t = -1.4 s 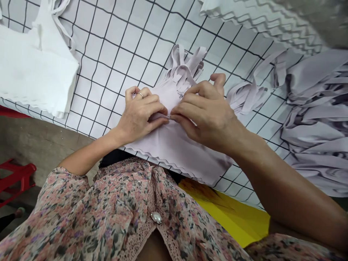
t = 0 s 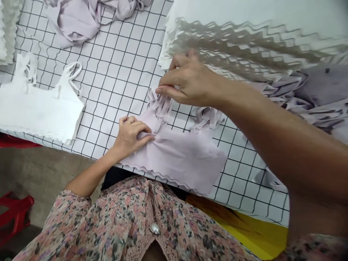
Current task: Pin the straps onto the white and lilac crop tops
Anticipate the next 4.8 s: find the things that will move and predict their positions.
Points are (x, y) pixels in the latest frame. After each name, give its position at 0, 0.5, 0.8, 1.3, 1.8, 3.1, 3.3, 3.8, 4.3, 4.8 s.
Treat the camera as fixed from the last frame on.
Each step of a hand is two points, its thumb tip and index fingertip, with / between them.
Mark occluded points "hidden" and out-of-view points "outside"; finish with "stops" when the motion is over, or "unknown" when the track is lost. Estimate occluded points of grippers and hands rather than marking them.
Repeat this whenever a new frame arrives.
lilac crop top with thin straps: (175, 151) (167, 149) (172, 151) (160, 140) (161, 142) (173, 148) (178, 156) (184, 160) (172, 155) (169, 153)
left hand: (153, 136)/(148, 134) (144, 155)/(147, 129) (138, 143)/(149, 125) (195, 98)/(212, 99) (203, 87)/(196, 96) (180, 150)/(166, 141) (195, 154)/(178, 143) (213, 140)/(196, 138) (189, 144)/(181, 142) (193, 143)/(184, 145)
right hand: (153, 89)/(161, 96) (170, 171)/(188, 149) (207, 161)/(210, 142) (207, 104)/(200, 102) (211, 101)/(200, 102) (209, 108)/(206, 108) (205, 129)/(208, 113) (207, 136)/(203, 139) (199, 141)/(198, 144) (196, 142)/(195, 146)

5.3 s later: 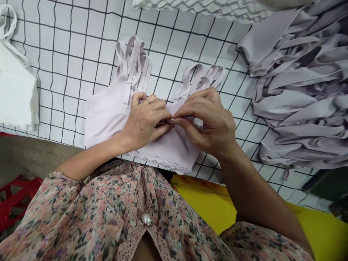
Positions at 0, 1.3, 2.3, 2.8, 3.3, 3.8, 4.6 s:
right hand: (172, 119)/(172, 122) (175, 117)/(175, 122) (177, 118)/(178, 124) (172, 112)/(175, 124) (173, 114)/(171, 121) (177, 115)/(173, 120) (175, 108)/(172, 115)

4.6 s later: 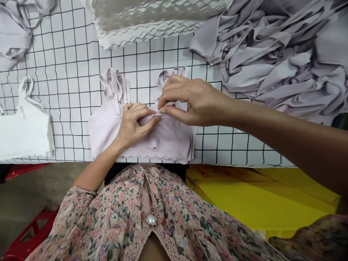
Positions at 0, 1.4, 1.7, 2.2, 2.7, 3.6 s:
left hand: (159, 117)/(155, 121) (165, 122)/(159, 123) (166, 124)/(160, 126) (163, 122)/(159, 123) (164, 121)/(160, 122) (160, 125)/(155, 128)
right hand: (158, 110)/(159, 115) (165, 112)/(164, 120) (165, 113)/(167, 120) (161, 107)/(161, 109) (164, 123)/(168, 127) (166, 118)/(163, 122)

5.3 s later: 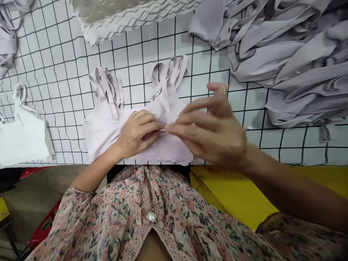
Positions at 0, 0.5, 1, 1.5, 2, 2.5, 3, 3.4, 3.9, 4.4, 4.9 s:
left hand: (162, 131)/(163, 129) (159, 123)/(154, 126) (156, 123)/(156, 125) (158, 122)/(152, 114) (119, 148)/(104, 129) (143, 139)/(135, 118) (142, 138)/(134, 118) (141, 138)/(135, 118) (140, 138)/(134, 118) (140, 137)/(135, 117) (147, 138)/(137, 113)

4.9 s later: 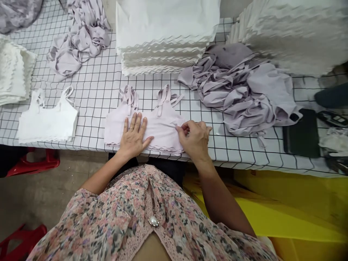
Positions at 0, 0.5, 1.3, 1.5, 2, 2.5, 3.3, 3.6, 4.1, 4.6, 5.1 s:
left hand: (151, 137)/(147, 118) (132, 131)/(117, 115) (218, 185)/(210, 187) (222, 188)/(213, 187) (227, 191)/(212, 183) (223, 180)/(208, 178) (216, 164)/(202, 168) (206, 156)/(199, 161) (199, 152)/(193, 155) (181, 140)/(173, 148) (179, 140)/(172, 147)
right hand: (177, 128)/(181, 133) (154, 138)/(167, 120) (289, 162)/(235, 179) (294, 163)/(236, 179) (260, 152)/(225, 172) (231, 142)/(215, 166) (229, 136)/(212, 160) (238, 133)/(218, 157) (220, 132)/(212, 151) (225, 134)/(216, 150) (224, 134)/(215, 150)

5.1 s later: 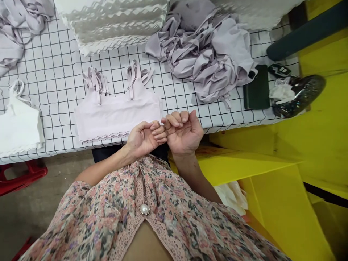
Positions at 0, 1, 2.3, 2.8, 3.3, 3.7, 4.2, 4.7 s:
lilac crop top with thin straps: (234, 45) (234, 45) (233, 27) (192, 84) (166, 51) (180, 87) (154, 38) (144, 47)
left hand: (155, 121)/(149, 130) (182, 133)/(183, 116) (235, 11)/(212, 14) (214, 16)/(213, 48) (165, 44)/(155, 78) unknown
right hand: (193, 105)/(187, 123) (181, 116)/(147, 108) unknown

